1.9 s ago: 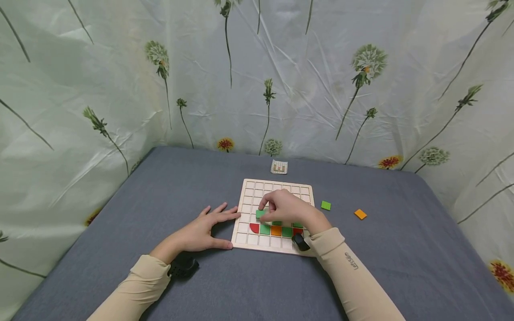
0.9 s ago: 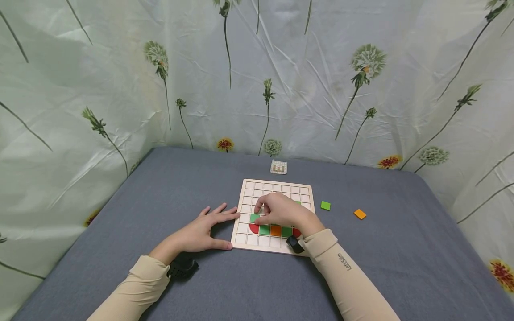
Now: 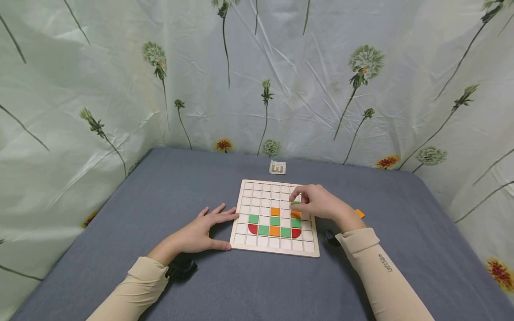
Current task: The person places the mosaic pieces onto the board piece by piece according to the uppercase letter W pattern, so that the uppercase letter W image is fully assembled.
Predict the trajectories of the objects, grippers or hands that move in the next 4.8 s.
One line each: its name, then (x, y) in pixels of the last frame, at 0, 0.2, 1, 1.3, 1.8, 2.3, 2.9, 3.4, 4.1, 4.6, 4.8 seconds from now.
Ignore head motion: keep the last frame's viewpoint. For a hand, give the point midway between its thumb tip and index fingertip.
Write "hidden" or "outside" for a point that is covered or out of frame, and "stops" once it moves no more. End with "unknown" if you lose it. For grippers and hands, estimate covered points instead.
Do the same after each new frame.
orange square tile: (361, 214) (360, 214) (359, 213) (358, 213) (359, 213) (359, 212) (359, 212) (354, 209) (333, 198) (319, 195) (313, 193)
right hand: (289, 207) (306, 205) (351, 209) (357, 213) (359, 216) (360, 216) (360, 217) (355, 213) (333, 201) (320, 199) (313, 197)

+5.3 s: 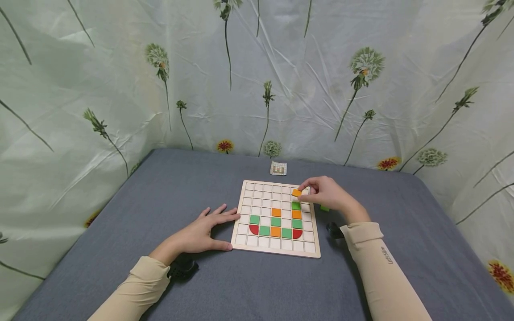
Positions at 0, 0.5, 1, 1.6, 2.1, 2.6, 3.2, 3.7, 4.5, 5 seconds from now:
orange square tile: (297, 193) (280, 195) (268, 201) (258, 207) (257, 209) stops
right hand: (297, 197) (279, 200) (267, 204) (257, 210) (256, 212) (255, 212) (256, 212) (255, 212) (272, 206) (292, 204)

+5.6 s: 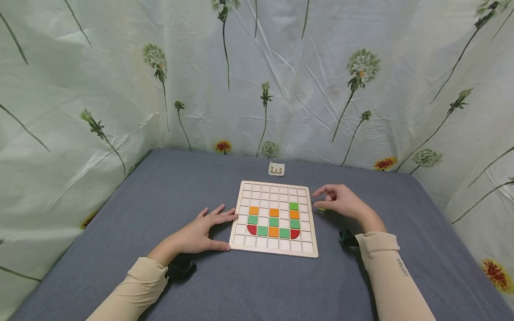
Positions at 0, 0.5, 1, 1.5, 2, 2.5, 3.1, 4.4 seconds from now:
lime green square tile: (321, 210) (321, 210) (322, 207) (322, 207) (317, 203) (300, 197) (275, 197) (255, 201)
right hand: (313, 203) (322, 207) (323, 211) (323, 210) (318, 206) (300, 200) (274, 202) (254, 204)

